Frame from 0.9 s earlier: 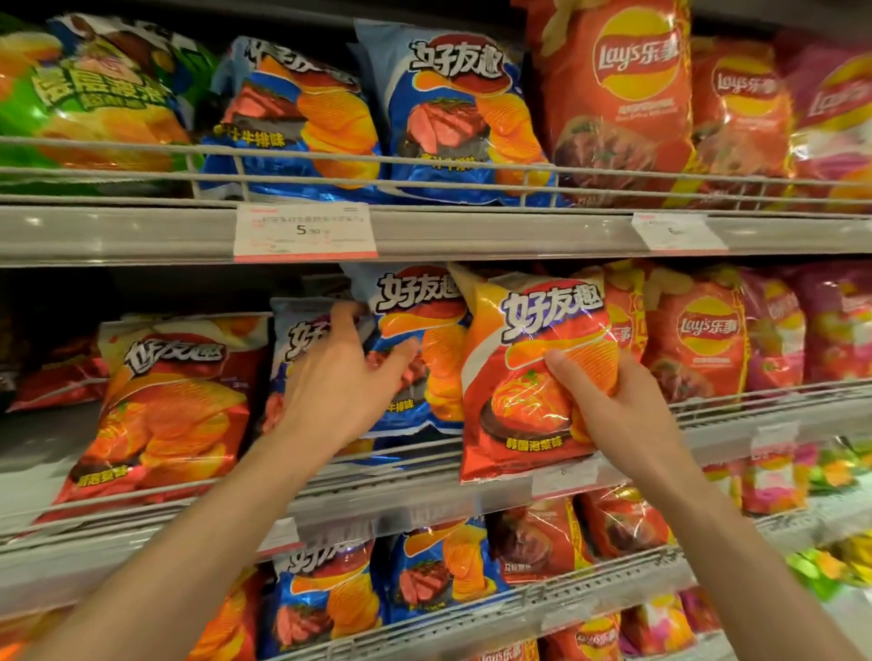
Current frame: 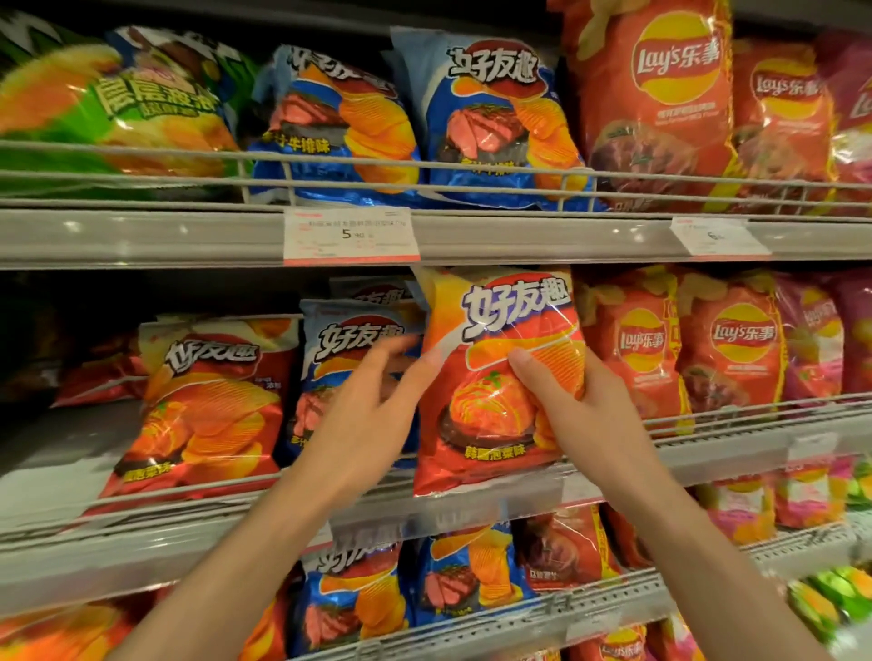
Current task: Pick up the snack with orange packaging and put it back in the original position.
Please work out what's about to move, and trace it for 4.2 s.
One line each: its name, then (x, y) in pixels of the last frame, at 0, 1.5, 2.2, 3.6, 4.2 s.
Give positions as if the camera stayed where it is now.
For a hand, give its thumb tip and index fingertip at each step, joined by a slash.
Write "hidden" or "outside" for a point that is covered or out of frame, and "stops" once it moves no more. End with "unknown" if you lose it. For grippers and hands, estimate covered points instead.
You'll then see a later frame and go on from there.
orange chip bag: (499, 375) (215, 372) (40, 378) (63, 420) (31, 424)
left hand: (440, 346)/(427, 332) (193, 361)/(164, 329) outside (66, 400)/(57, 355) (45, 409)/(43, 388)
right hand: (524, 354)/(520, 350) (337, 388)/(369, 342) (259, 402)/(284, 351) (171, 433)/(195, 371) (201, 419)/(228, 384)

